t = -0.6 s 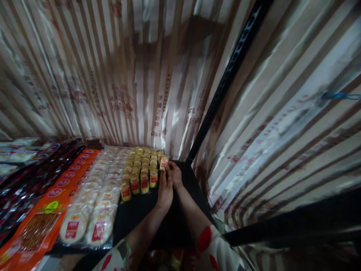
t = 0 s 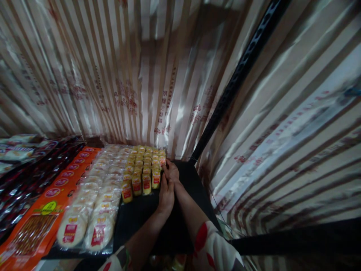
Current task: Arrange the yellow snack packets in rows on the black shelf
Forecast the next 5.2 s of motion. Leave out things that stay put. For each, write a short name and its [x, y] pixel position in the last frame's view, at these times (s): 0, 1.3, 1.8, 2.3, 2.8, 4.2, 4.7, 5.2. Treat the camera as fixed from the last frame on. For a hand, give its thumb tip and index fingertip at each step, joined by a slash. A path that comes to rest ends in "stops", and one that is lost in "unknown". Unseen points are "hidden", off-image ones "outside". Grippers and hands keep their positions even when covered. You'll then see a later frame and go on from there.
left hand: [170, 180]/[165, 173] [170, 216]/[174, 207] outside outside/[116, 262] outside/[121, 262] outside outside outside
right hand: [164, 164]/[164, 162] [173, 191]/[171, 186] outside/[146, 270] outside outside outside outside outside

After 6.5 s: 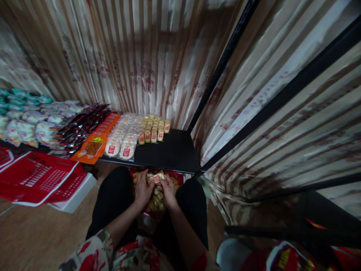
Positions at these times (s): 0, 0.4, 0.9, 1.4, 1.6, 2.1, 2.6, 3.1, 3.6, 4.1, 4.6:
yellow snack packet with red label: [156, 178] [159, 177] [158, 175] [168, 160] [171, 152] [172, 138] [169, 131] stops
left hand: [151, 181]/[148, 170] [151, 178]/[150, 173] [154, 172]/[156, 166] [165, 156]/[164, 151] [168, 152]/[169, 146] [173, 141]/[173, 138] [172, 134]/[171, 131] [172, 134]/[172, 132] [173, 135]/[172, 133] [169, 159]/[171, 152] [152, 188]/[154, 182]
right hand: [160, 178]/[161, 175] [163, 178]/[164, 178] [162, 177]/[165, 167] [170, 161]/[169, 156] [173, 153]/[172, 151] [173, 140]/[173, 139] [171, 133]/[170, 131] [170, 133]/[170, 131] [172, 135]/[171, 131] [169, 154]/[167, 148] [161, 181]/[160, 177]

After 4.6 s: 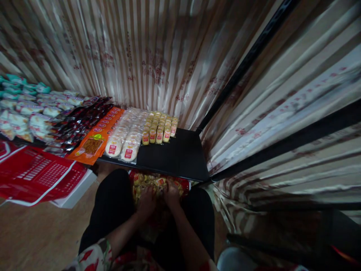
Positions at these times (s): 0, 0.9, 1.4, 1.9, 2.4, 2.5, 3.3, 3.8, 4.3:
yellow snack packet with red label: hidden [154, 185] [158, 184] [164, 176] [174, 161] [176, 155] [176, 134] stops
left hand: [155, 194]/[157, 188] [147, 195]/[151, 191] [151, 188]/[154, 178] [158, 177]/[161, 167] [171, 160]/[174, 153] [173, 156]/[174, 146] [178, 142]/[178, 138] stops
right hand: [165, 186]/[164, 181] [161, 184]/[158, 182] [164, 183]/[164, 181] [168, 181]/[168, 176] [175, 166]/[174, 161] [176, 160]/[175, 156] [178, 137]/[179, 135] stops

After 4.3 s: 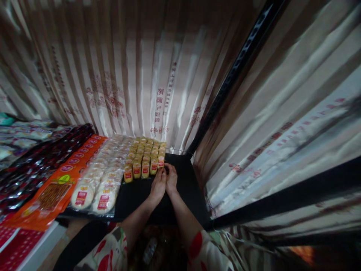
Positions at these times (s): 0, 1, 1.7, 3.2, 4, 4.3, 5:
yellow snack packet with red label: hidden hidden [152, 265] [161, 240] [168, 206] [172, 197] [175, 159]
left hand: [164, 173]/[165, 169] [147, 256]/[153, 253] outside/[151, 259] [153, 224]/[153, 230] [166, 203]/[167, 194] [167, 196]/[167, 185] [176, 170]/[175, 165]
right hand: [166, 170]/[163, 165] [154, 234]/[151, 223] unknown

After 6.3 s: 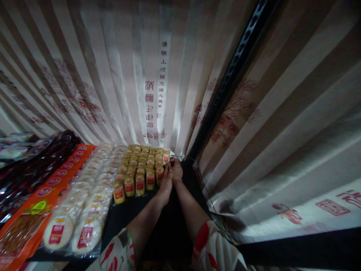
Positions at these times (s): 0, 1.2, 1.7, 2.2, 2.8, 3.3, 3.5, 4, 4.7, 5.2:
yellow snack packet with red label: hidden hidden outside outside outside outside [156, 264] [165, 231] [174, 173] [168, 165]
left hand: [171, 170]/[170, 164] outside outside outside outside outside outside/[146, 257] [164, 230]/[163, 216] [179, 191]/[180, 183] unknown
right hand: [169, 162]/[169, 161] outside outside/[146, 268] outside outside outside/[155, 267] outside/[159, 260] [172, 240]/[169, 226] [178, 180]/[176, 176] [172, 172]/[171, 168]

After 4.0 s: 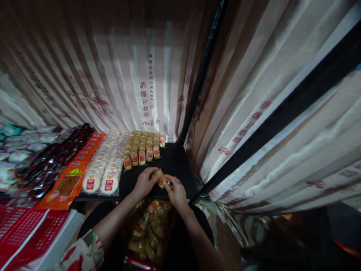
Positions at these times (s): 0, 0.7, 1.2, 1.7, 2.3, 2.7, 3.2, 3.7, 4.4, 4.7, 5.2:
yellow snack packet with red label: [161, 179] [168, 148] [164, 144] stops
yellow snack packet with red label: hidden hidden hidden hidden hidden hidden hidden hidden [137, 218] [139, 214] [146, 210]
left hand: [159, 175]/[159, 170] [171, 158]/[172, 154] unknown
right hand: [165, 182]/[163, 177] [171, 153]/[170, 151] [167, 149]/[166, 146] [166, 148]/[165, 147] [168, 152]/[166, 148] [165, 172]/[161, 166] [144, 214]/[137, 209] [140, 225]/[132, 221] [147, 218]/[141, 213] [149, 218]/[145, 213] [156, 212]/[152, 205]

